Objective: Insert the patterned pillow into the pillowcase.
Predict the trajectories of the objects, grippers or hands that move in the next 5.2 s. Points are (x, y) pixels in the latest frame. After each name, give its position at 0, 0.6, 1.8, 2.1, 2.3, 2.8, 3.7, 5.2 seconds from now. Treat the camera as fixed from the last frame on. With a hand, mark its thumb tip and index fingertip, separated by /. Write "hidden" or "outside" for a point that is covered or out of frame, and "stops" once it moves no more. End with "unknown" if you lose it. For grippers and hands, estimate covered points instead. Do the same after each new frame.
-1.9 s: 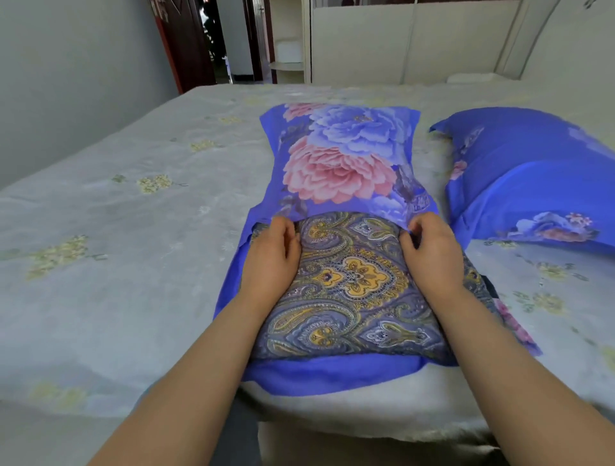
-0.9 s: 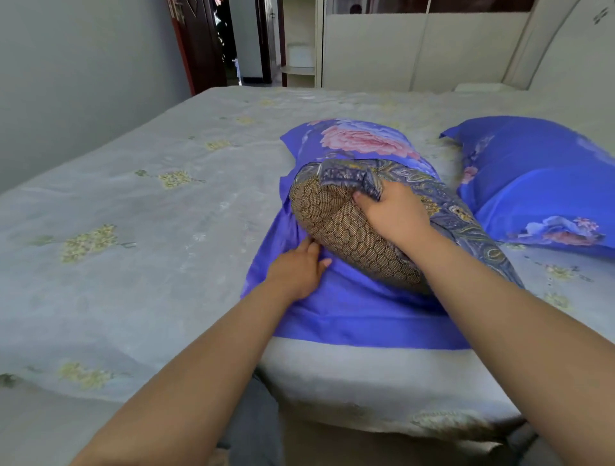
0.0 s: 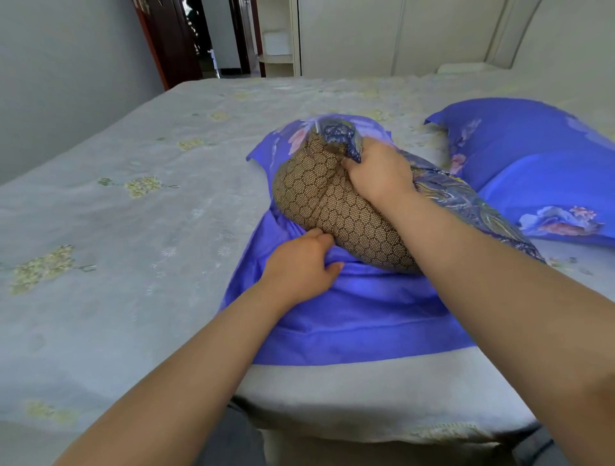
gray and gold paisley pillow: (351, 202) (362, 218) (389, 208) (390, 184) (371, 177) (336, 185) (316, 209) (366, 187)
blue floral pillowcase: (356, 293) (341, 289) (353, 311) (361, 327) (350, 288) (342, 270) (371, 265) (378, 244)
left hand: (341, 259)/(329, 250) (300, 242)/(290, 237) (306, 252)/(277, 217) (434, 308)/(435, 189) (374, 185)/(369, 117) (335, 159)/(331, 103) (368, 264)/(369, 261) (335, 232)/(301, 241)
right hand: (343, 156)/(352, 148) (343, 190)/(344, 174) (415, 264)/(418, 266) (376, 271)/(402, 240) (369, 245)/(379, 211) (371, 229)/(376, 204) (394, 244)/(392, 240) (434, 221)/(422, 216)

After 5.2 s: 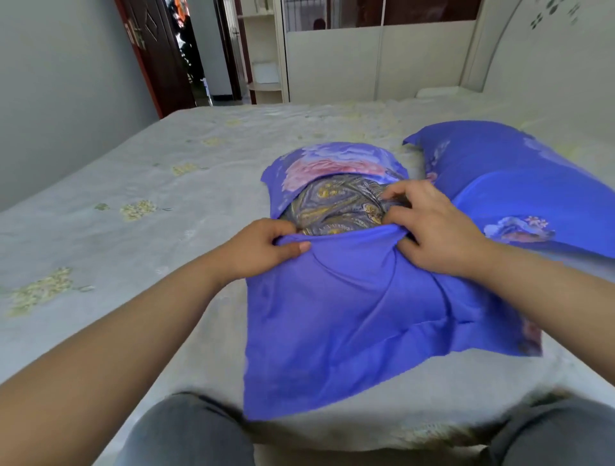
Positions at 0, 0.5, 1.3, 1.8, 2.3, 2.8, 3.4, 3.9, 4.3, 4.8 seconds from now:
gray and gold paisley pillow: (338, 205) (343, 216) (359, 222) (368, 225) (365, 209) (380, 217) (396, 226) (380, 222) (377, 220) (368, 226)
blue floral pillowcase: (351, 255) (363, 258) (346, 253) (341, 252) (333, 227) (344, 244) (356, 251) (344, 251) (340, 247) (331, 247)
left hand: (312, 245)/(283, 254) (328, 234)/(322, 245) (291, 235)/(287, 251) (268, 219)/(259, 238) (375, 269)/(359, 255) (434, 353)/(415, 320) (425, 304)/(418, 313) (399, 280)/(396, 295) (381, 258)/(379, 269) (381, 278)/(370, 282)
right hand: (397, 232)/(388, 229) (344, 240)/(378, 243) (361, 239)/(372, 249) (385, 229)/(399, 223) (411, 274)/(414, 259) (459, 344)/(463, 341) (448, 321)/(460, 331) (419, 315)/(409, 307) (397, 328)/(383, 291) (380, 345)/(385, 321)

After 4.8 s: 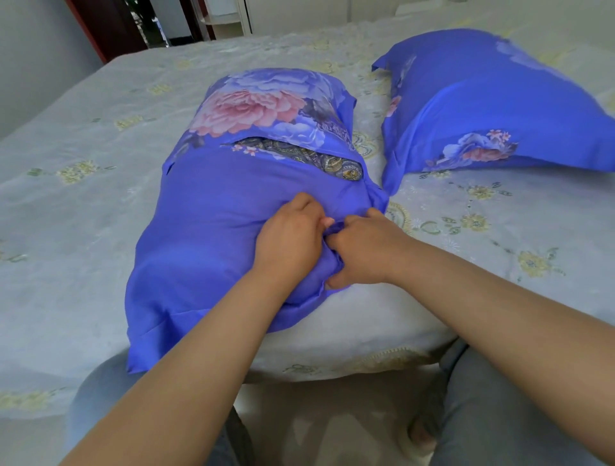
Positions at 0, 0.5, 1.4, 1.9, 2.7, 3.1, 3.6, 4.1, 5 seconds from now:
gray and gold paisley pillow: (303, 155) (304, 149) (305, 116) (312, 116) (312, 120) (316, 116) (318, 108) (324, 107) (250, 142)
blue floral pillowcase: (264, 183) (265, 175) (285, 163) (293, 162) (296, 160) (296, 153) (274, 147) (269, 144) (258, 188)
left hand: (322, 211)/(312, 217) (305, 192)/(312, 180) (228, 254)/(238, 253) (261, 235)/(266, 236) (251, 215)/(245, 229) (300, 283)/(274, 235) (289, 242)/(293, 213) (294, 258)/(299, 241) (201, 239)/(167, 266)
right hand: (323, 281)/(331, 256) (341, 221)/(368, 222) (258, 265)/(271, 239) (278, 205)/(292, 224) (274, 206)/(292, 225) (267, 197)/(281, 207) (284, 141)/(299, 144) (270, 128)/(287, 136) (261, 165)/(298, 152)

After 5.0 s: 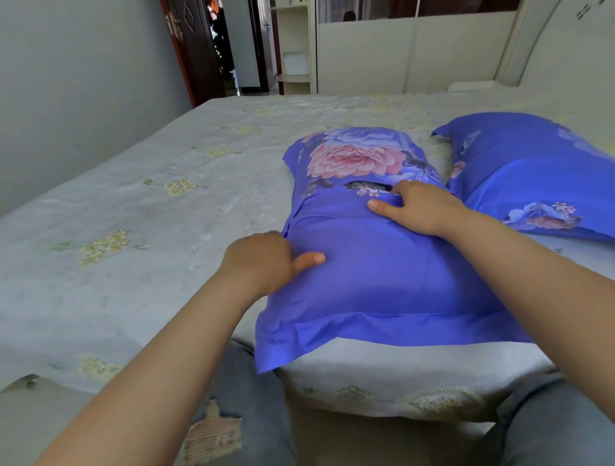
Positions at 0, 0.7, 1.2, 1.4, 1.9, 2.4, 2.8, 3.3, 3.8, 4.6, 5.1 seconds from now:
gray and gold paisley pillow: (367, 185) hidden hidden hidden (392, 191) (391, 185) (391, 181) (391, 175) (410, 165) hidden hidden
blue floral pillowcase: (365, 221) (382, 229) (383, 223) (388, 223) (398, 226) (389, 215) (392, 220) (389, 213) (396, 200) (391, 208) (392, 217)
left hand: (322, 252)/(284, 270) (348, 200)/(333, 209) (343, 202)/(318, 216) (310, 214)/(284, 224) (366, 204)/(364, 201) (380, 184)/(368, 190) (355, 191)/(344, 190) (344, 188)/(341, 196) (355, 162)/(359, 171) (356, 176)/(355, 164) (340, 199)/(339, 202)
right hand: (370, 203)/(392, 198) (378, 201)/(390, 188) (399, 198)/(431, 216) (437, 203)/(464, 220) (432, 206)/(447, 201) (392, 181)/(405, 187) (435, 193)/(435, 195) (437, 182)/(440, 188) (433, 175)/(452, 175) (445, 181)/(454, 166) (468, 202)/(471, 203)

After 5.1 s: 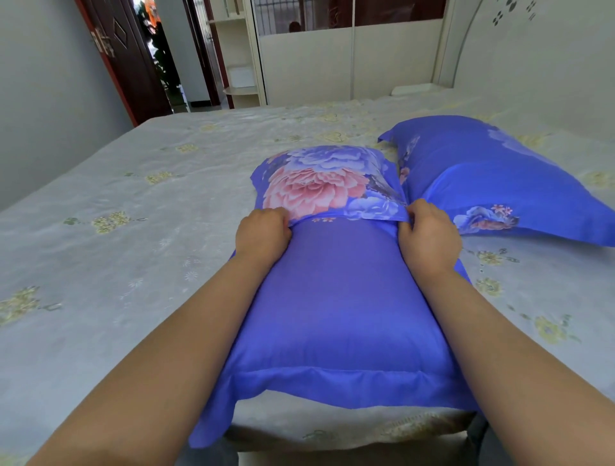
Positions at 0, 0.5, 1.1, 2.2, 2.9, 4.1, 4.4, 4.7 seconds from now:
blue floral pillowcase: (336, 240) (342, 245) (347, 248) (335, 235) (331, 232) (335, 238) (337, 245) (331, 237)
left hand: (280, 226)/(279, 229) (268, 221)/(270, 215) (303, 230)/(300, 229) (246, 238)/(247, 235) (269, 208)/(264, 210) (327, 214)/(316, 192) (242, 240)/(252, 234) (246, 245)/(261, 266)
right hand: (409, 218)/(413, 217) (432, 231)/(437, 229) (429, 224)/(422, 224) (404, 201)/(415, 177) (393, 215)/(388, 191) (372, 193)/(369, 181) (437, 249)/(432, 246) (396, 203)/(397, 189)

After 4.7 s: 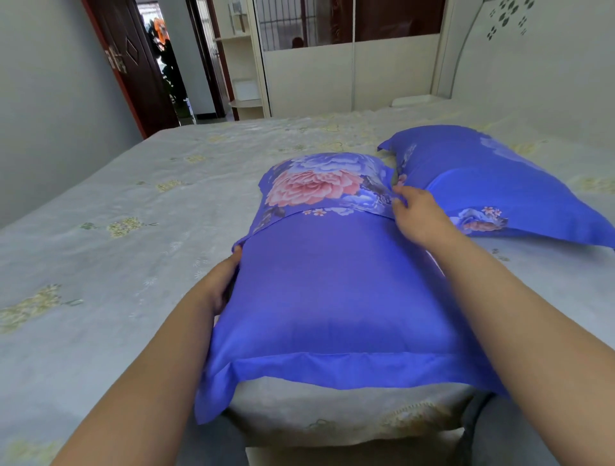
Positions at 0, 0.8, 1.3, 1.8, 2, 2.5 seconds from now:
blue floral pillowcase: (332, 235) (300, 225) (306, 239) (307, 224) (334, 177) (339, 177)
left hand: (253, 243)/(267, 263) (352, 131)/(352, 141) (326, 227)/(312, 205) (247, 204)/(242, 219) (267, 150)/(255, 156) (331, 237)/(315, 217)
right hand: (391, 204)/(392, 191) (378, 228)/(365, 231) (347, 239)/(369, 231) (374, 199)/(376, 212) (401, 154)/(402, 171) (380, 224)/(394, 205)

